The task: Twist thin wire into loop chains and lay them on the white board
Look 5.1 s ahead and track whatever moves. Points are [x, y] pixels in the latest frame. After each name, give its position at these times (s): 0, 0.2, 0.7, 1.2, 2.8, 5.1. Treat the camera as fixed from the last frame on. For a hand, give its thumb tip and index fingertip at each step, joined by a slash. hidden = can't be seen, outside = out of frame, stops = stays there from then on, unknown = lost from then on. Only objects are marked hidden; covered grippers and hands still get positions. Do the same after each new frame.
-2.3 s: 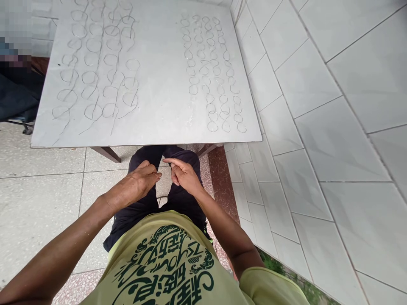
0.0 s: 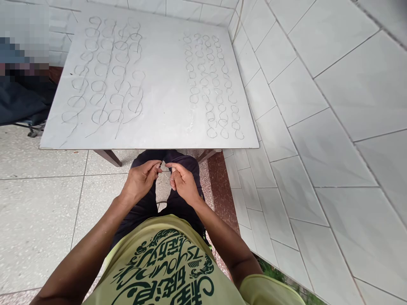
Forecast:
thin wire twisted into loops: [163, 166] [163, 167] [161, 170] [160, 168] [167, 168] [198, 113]
left hand: [159, 167]/[163, 163] [156, 171]/[162, 167] [154, 169]/[159, 167] [154, 172]/[160, 163] [161, 157]/[168, 162] [185, 140]/[186, 130]
right hand: [174, 170]/[165, 167] [172, 170]/[165, 168] [166, 174]/[161, 172] [167, 170]/[161, 171] [172, 170]/[165, 171] [186, 182]/[179, 183]

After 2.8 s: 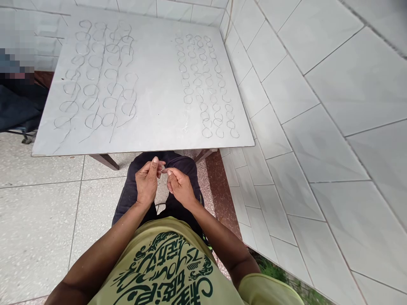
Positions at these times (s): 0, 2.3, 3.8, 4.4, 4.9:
thin wire twisted into loops: [163, 170] [192, 114] stops
thin wire twisted into loops: [128, 110] [128, 110] [155, 142] [152, 165] [159, 161]
left hand: [156, 160]/[164, 164] [180, 142]/[180, 132] [145, 166]/[144, 157] [147, 171]/[151, 165] [157, 176]/[156, 167]
right hand: [168, 172]/[161, 173] [184, 183]/[177, 185] [158, 133]/[154, 142] [157, 168]/[154, 163] [166, 170]/[160, 163]

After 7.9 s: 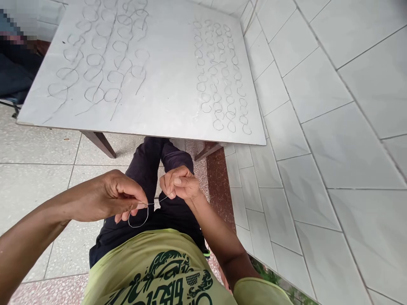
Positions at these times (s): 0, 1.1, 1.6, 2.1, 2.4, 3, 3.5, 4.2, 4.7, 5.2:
thin wire twisted into loops: [146, 208] [152, 180] [155, 172] [153, 167] [154, 169] [157, 175] [153, 187] [155, 181] stops
left hand: [144, 207]/[143, 216] [150, 186]/[150, 190] [152, 177]/[152, 178] [150, 173]/[150, 174] [151, 172]/[151, 176] [153, 175]/[152, 182] [152, 190]/[149, 195] [156, 183]/[154, 190] [140, 173]/[152, 163] [137, 178]/[147, 165]
right hand: [175, 181]/[168, 191] [159, 171]/[158, 172] [160, 168]/[156, 174] [157, 172]/[155, 170] [157, 174]/[152, 171] [159, 174]/[156, 174] [162, 180]/[159, 187] [156, 178]/[155, 184] [152, 183]/[155, 190] [152, 182]/[156, 188]

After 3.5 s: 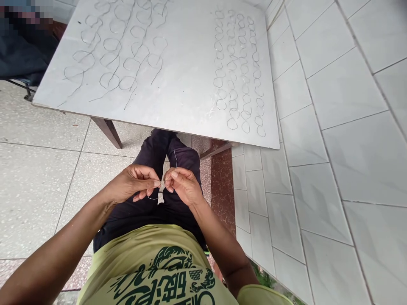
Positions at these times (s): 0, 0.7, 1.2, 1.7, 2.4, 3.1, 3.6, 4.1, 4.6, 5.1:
thin wire twisted into loops: [163, 180] [164, 174] [160, 177] [161, 175] [160, 175] [160, 170] [158, 169] [158, 169] [156, 170] [156, 159]
left hand: [162, 184]/[157, 188] [166, 176]/[162, 183] [150, 165]/[162, 156] [145, 170]/[155, 158] [146, 174]/[159, 166] [151, 169]/[155, 159] [149, 167]/[154, 162] [151, 170]/[155, 167] [153, 173]/[154, 169] [150, 163]/[151, 160]
right hand: [172, 174]/[168, 181] [165, 171]/[163, 177] [160, 176]/[162, 183] [161, 175]/[163, 182] [159, 176]/[163, 183] [161, 172]/[165, 178] [157, 172]/[161, 179] [160, 171]/[161, 177] [158, 169]/[159, 176] [165, 161]/[160, 164]

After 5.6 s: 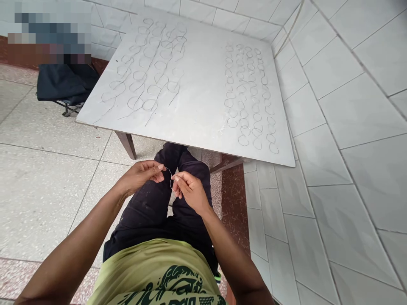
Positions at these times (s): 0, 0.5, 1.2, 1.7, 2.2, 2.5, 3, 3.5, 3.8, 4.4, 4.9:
thin wire twisted into loops: [171, 177] [171, 175] [175, 178] [175, 176] [175, 176] [175, 175] [175, 174] [182, 167] [223, 157] [234, 140] [230, 137]
left hand: [164, 168]/[167, 171] [167, 165]/[172, 169] [171, 179]/[175, 176] [167, 174]/[173, 170] [166, 173]/[169, 169] [170, 173]/[170, 168] [176, 181]/[177, 182] [184, 174]/[182, 173] [191, 176]/[190, 174] [181, 193]/[180, 192] [172, 195]/[172, 194]
right hand: [176, 177]/[171, 180] [179, 175]/[173, 179] [181, 176]/[178, 179] [182, 177]/[179, 182] [183, 176]/[178, 180] [184, 176]/[179, 179] [185, 177]/[181, 178] [191, 175]/[188, 178] [228, 157]/[222, 161] [241, 136]/[237, 138] [239, 149]/[232, 147]

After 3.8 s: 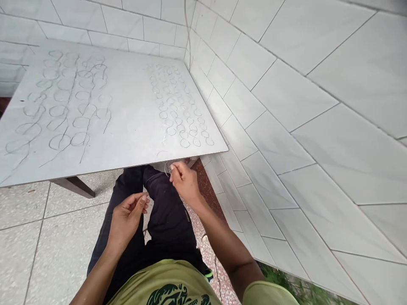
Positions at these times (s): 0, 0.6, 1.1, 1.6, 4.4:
thin wire twisted into loops: [169, 169] [178, 149] [173, 148] stops
left hand: [147, 197]/[148, 195] [146, 218]/[148, 216] [140, 223]/[141, 221] [141, 233]/[146, 235] unknown
right hand: [173, 167]/[170, 172] [181, 144]/[180, 146] [179, 157]/[176, 157] [144, 223]/[146, 220] unknown

